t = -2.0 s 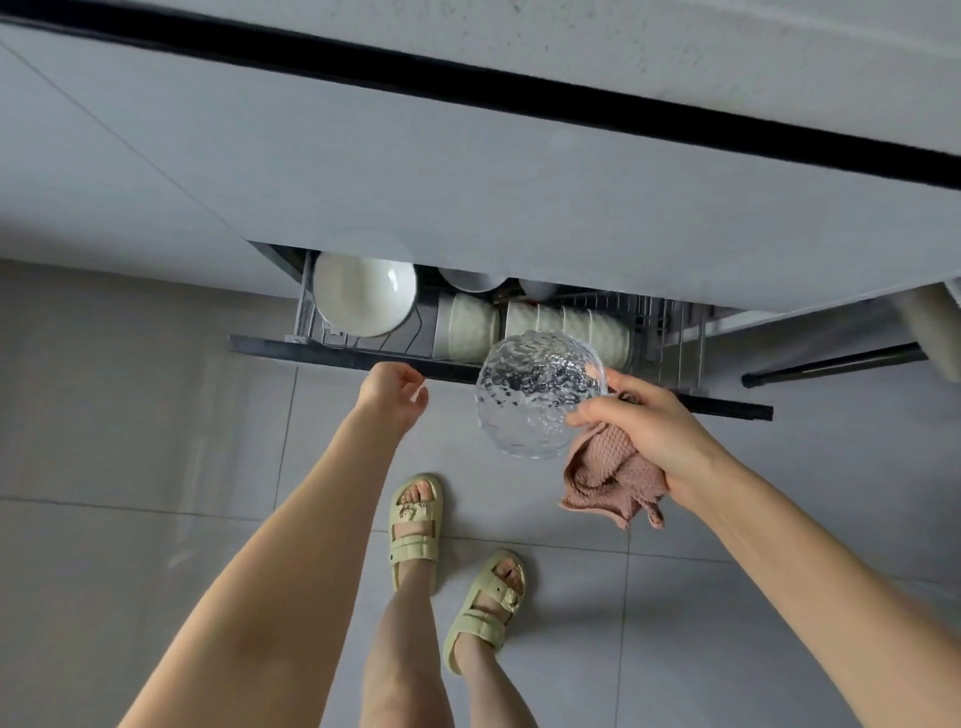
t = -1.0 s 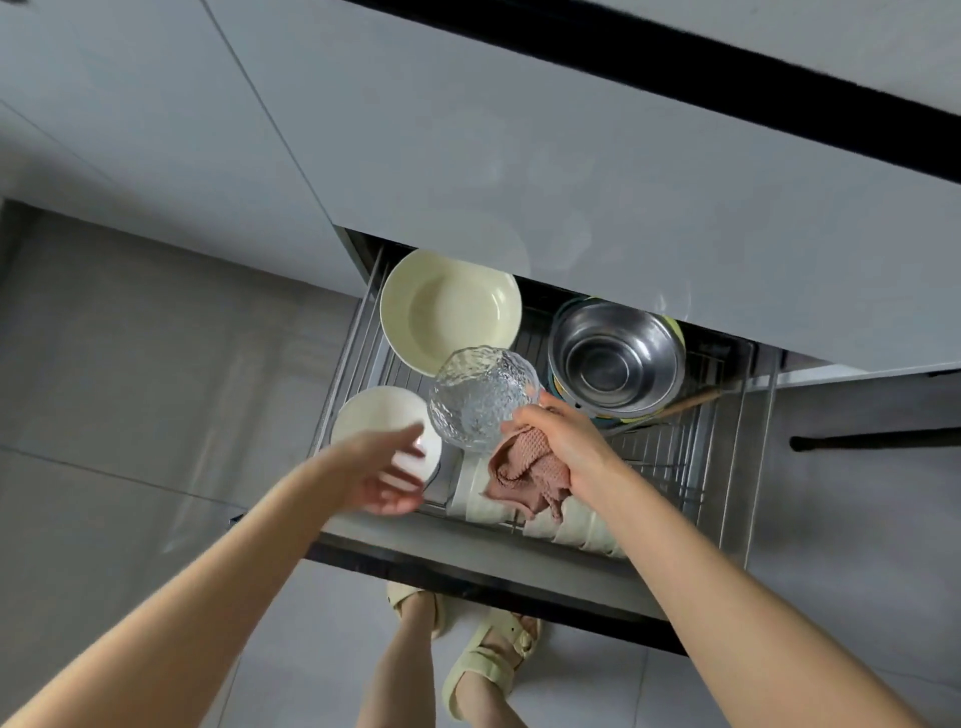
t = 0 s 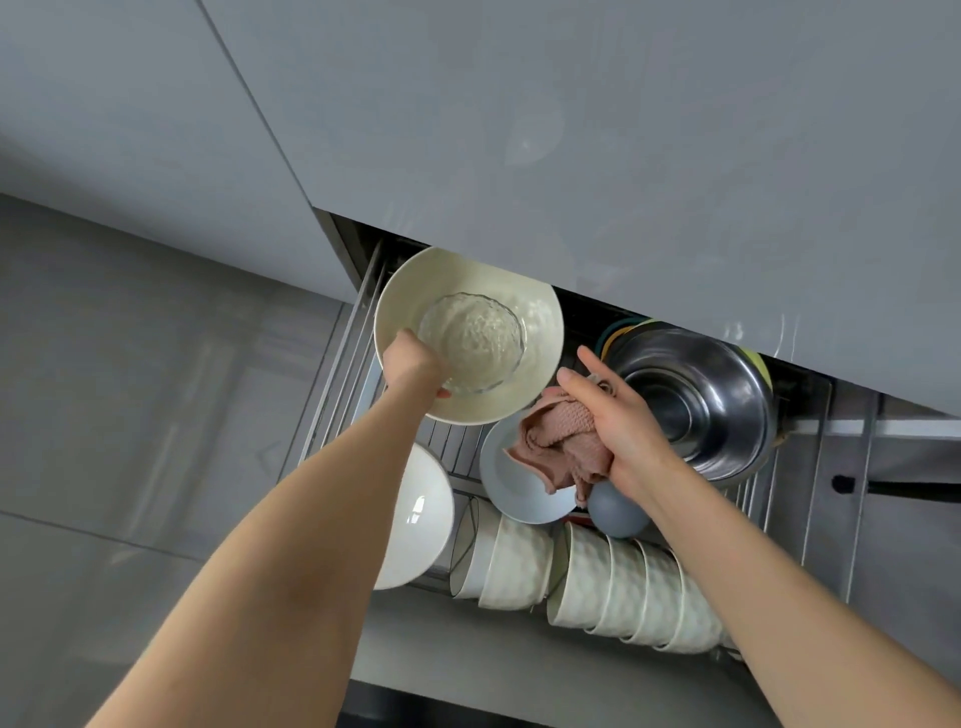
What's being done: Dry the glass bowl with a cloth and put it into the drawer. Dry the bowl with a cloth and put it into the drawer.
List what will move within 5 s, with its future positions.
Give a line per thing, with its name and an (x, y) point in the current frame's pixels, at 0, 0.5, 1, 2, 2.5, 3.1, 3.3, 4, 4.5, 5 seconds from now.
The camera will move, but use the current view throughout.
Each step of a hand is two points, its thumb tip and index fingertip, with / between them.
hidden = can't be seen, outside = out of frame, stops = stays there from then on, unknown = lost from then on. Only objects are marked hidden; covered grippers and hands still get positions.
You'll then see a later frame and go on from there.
left hand: (425, 359)/(425, 344) (431, 359)/(418, 343) outside unknown

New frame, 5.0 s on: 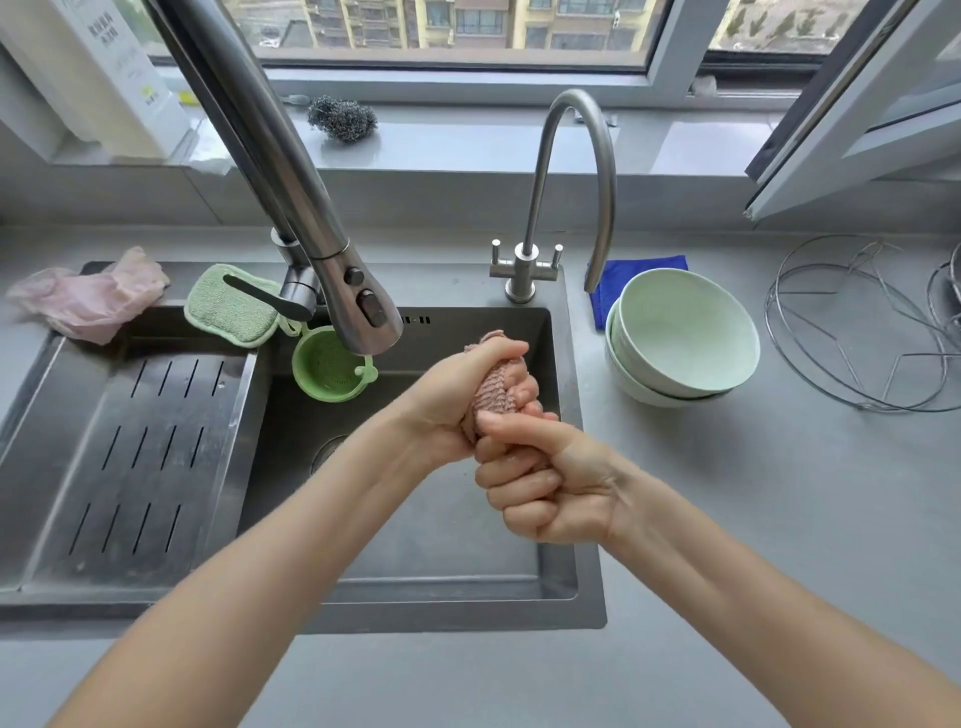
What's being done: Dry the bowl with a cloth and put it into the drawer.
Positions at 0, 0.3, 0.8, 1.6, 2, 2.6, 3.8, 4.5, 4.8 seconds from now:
dusty pink knitted cloth: (494, 393) (501, 443) (511, 456) (854, 397) (895, 375) (892, 341) (767, 494) (712, 444) (677, 517)
pale green ceramic bowl: (686, 333) (686, 333) (686, 333) (679, 332) (701, 324) (732, 321) (741, 422) (760, 474) (716, 521)
left hand: (530, 349)/(499, 389) (518, 400)/(503, 405) (534, 400)/(542, 433) (621, 341)/(622, 348) (651, 285)/(664, 278) (687, 272)/(734, 226) (676, 376)/(701, 355) (681, 417)/(715, 399) (628, 483)/(679, 441)
right hand: (465, 432)/(510, 449) (482, 505)/(509, 477) (479, 505)/(494, 471) (881, 370)/(872, 367) (923, 349)/(930, 342) (921, 322)/(915, 319) (765, 486)/(790, 517) (697, 517)/(637, 487) (721, 552)/(741, 552)

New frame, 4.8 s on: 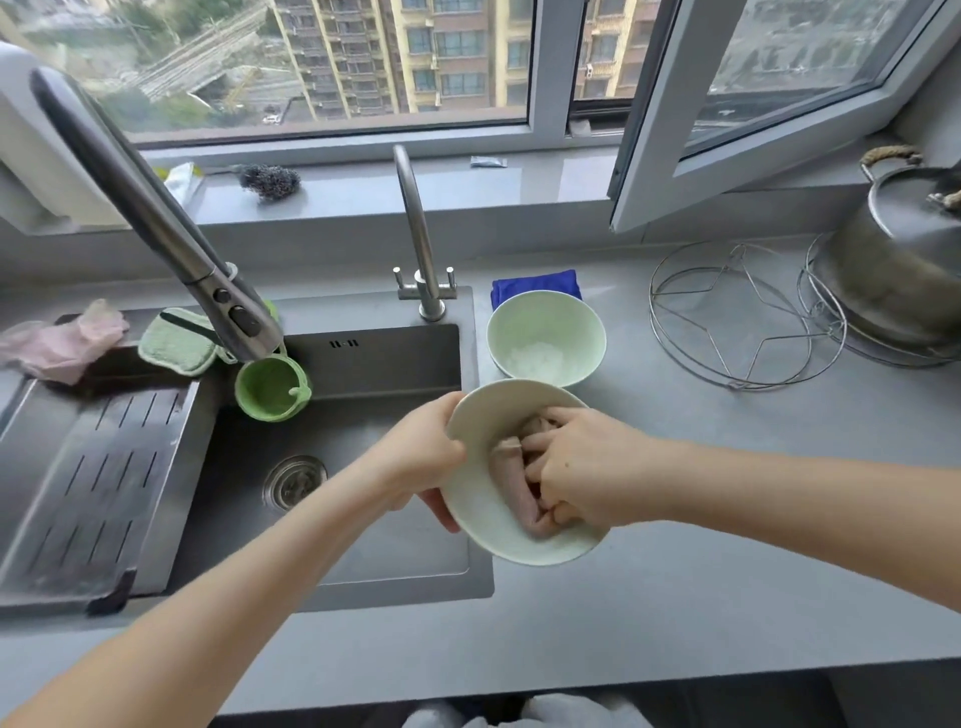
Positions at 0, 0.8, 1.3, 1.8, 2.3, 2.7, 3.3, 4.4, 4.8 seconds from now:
dusty pink knitted cloth: (522, 480) (489, 428) (583, 334) (688, 371) (629, 366) (643, 357) (620, 396) outside hidden
pale green ceramic bowl: (526, 471) (486, 416) (532, 346) (580, 329) (566, 269) (565, 295) (568, 306) outside hidden
left hand: (453, 445)/(500, 410) (424, 441)/(463, 409) (506, 407)/(535, 394) (509, 378)/(546, 338) (495, 313)/(502, 248) (507, 346)/(502, 299) (499, 297)/(524, 301) outside outside
right hand: (558, 507)/(576, 506) (504, 451)/(477, 431) (550, 293)/(557, 238) (633, 268)/(621, 305) (655, 314)/(619, 290) (625, 360)/(640, 317) (603, 371)/(609, 349) outside unknown

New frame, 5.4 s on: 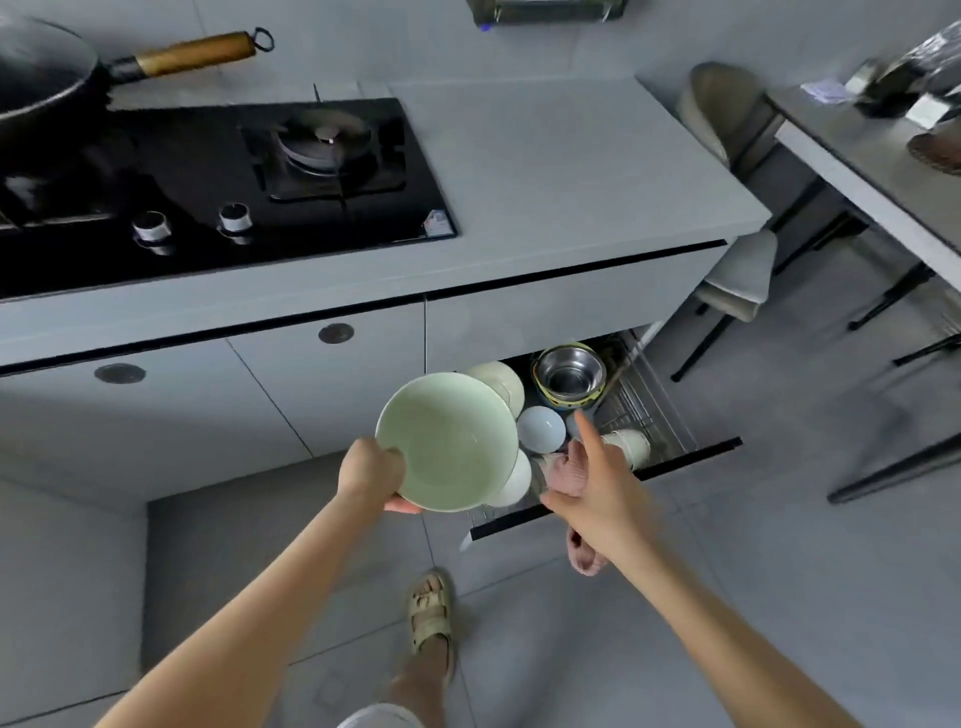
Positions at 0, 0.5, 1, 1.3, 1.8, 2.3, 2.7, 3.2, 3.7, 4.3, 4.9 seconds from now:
dusty pink knitted cloth: (577, 503) (603, 434) (572, 436) (549, 456) (541, 464) (547, 468) (537, 444) (389, 464) outside hidden hidden
pale green ceramic bowl: (446, 441) (529, 424) (524, 443) (505, 462) (499, 472) (501, 473) (498, 473) (498, 473) hidden hidden hidden
left hand: (382, 458)/(401, 460) (489, 433)/(489, 446) (503, 463)/(502, 463) (482, 483)/(483, 487) (481, 493)/(477, 498) (486, 502)/(485, 499) (483, 482)/(480, 472) (300, 561)/(288, 549) outside unknown
right hand: (540, 491)/(574, 410) (575, 412)/(587, 417) (552, 421)/(558, 411) (530, 440)/(535, 434) (522, 448)/(527, 444) (524, 450)/(528, 451) (512, 427)/(507, 422) (339, 441)/(346, 424) outside unknown

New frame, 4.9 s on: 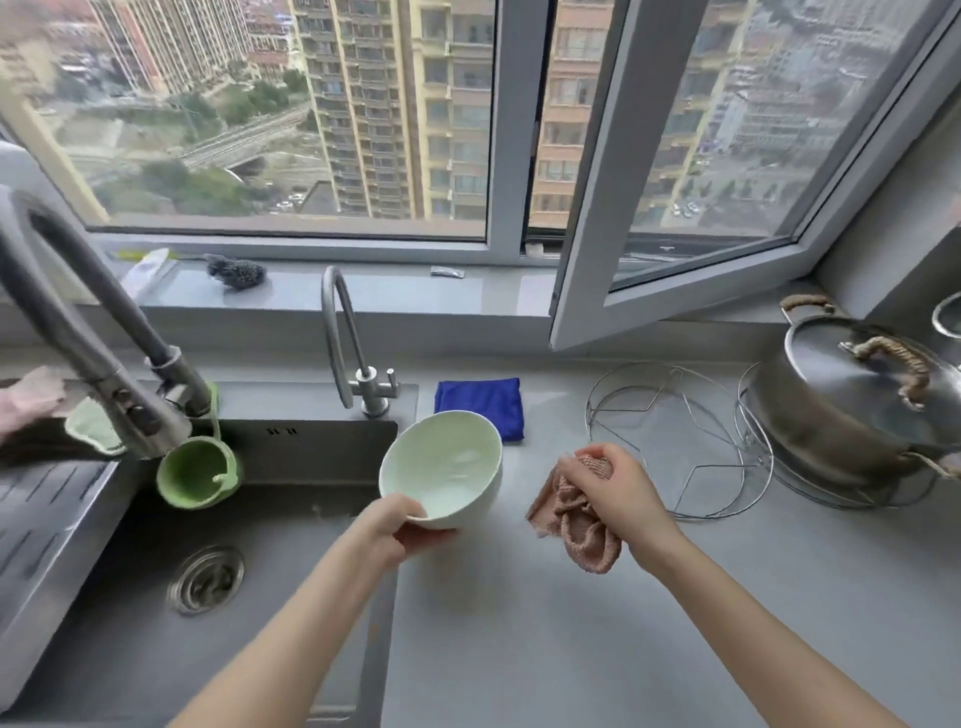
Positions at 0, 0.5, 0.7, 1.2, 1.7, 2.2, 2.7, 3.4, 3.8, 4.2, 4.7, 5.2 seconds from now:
dusty pink knitted cloth: (577, 513) (474, 495) (461, 470) (329, 530) (335, 553) (445, 573) (655, 494) outside outside outside hidden hidden
pale green ceramic bowl: (441, 468) (335, 500) (356, 516) (379, 530) (344, 586) (393, 486) (561, 533) (807, 692) outside outside hidden hidden
left hand: (416, 525)/(424, 492) (331, 567)/(383, 522) (321, 569)/(346, 523) (328, 470)/(367, 490) (341, 491)/(378, 512) (351, 494)/(383, 480) (469, 574)/(505, 588) outside/(729, 620) outside unknown
right hand: (557, 457)/(569, 459) (462, 434)/(474, 435) (479, 401)/(482, 408) (303, 541)/(289, 567) (359, 578)/(369, 570) (455, 546)/(444, 524) (671, 427)/(591, 459) outside outside outside unknown

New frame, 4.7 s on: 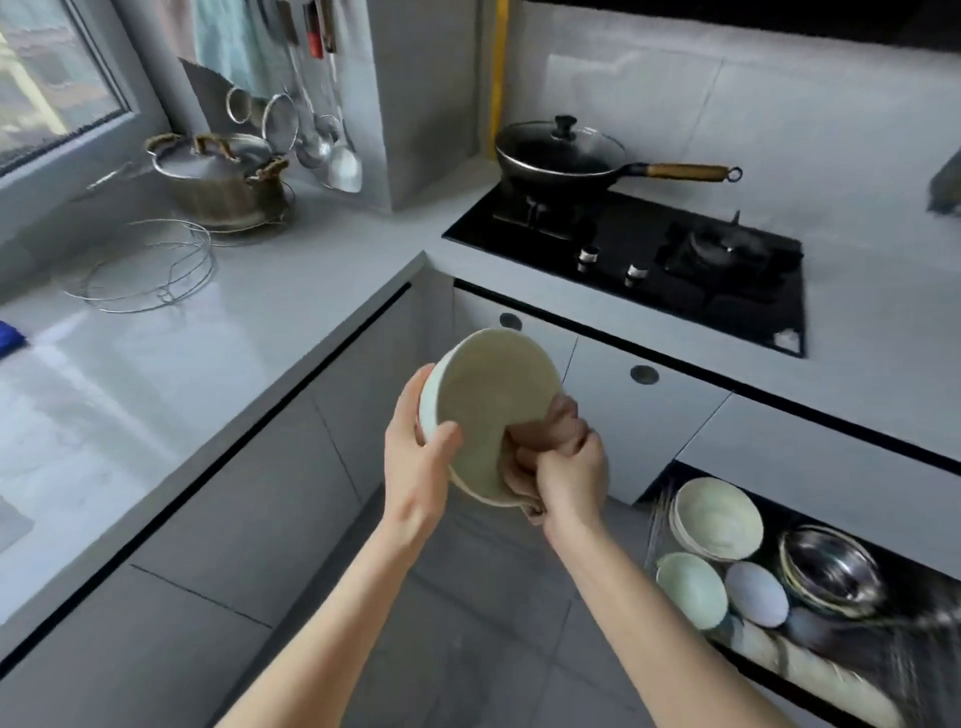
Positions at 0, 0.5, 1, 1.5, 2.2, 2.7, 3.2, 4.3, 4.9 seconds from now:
pull-out dish drawer with wire rack: (788, 615) (788, 615) (788, 615) (788, 615) (788, 615) (788, 615) (788, 615) (795, 610) (795, 580)
dusty pink knitted cloth: (541, 447) (868, 461) (888, 501) outside (864, 544) (782, 608) (729, 611) (807, 607) (861, 558)
pale green ceramic bowl: (493, 416) (832, 481) (857, 493) (866, 440) (824, 489) (749, 576) (701, 579) (722, 563) (722, 563)
left hand: (463, 429)/(458, 362) (789, 418)/(819, 431) (828, 422)/(819, 457) (820, 460)/(822, 450) (771, 509)/(769, 495) (708, 597)/(701, 594) (659, 598)/(661, 595) (697, 640)/(699, 637) (698, 598)/(703, 589)
right hand: (520, 453)/(541, 431) (881, 526)/(840, 438) (907, 530)/(930, 541) (946, 378)/(941, 384) (851, 511)/(847, 508) (775, 588)/(782, 583) (726, 593)/(734, 591) (784, 569)/(807, 583) (839, 528)/(851, 530)

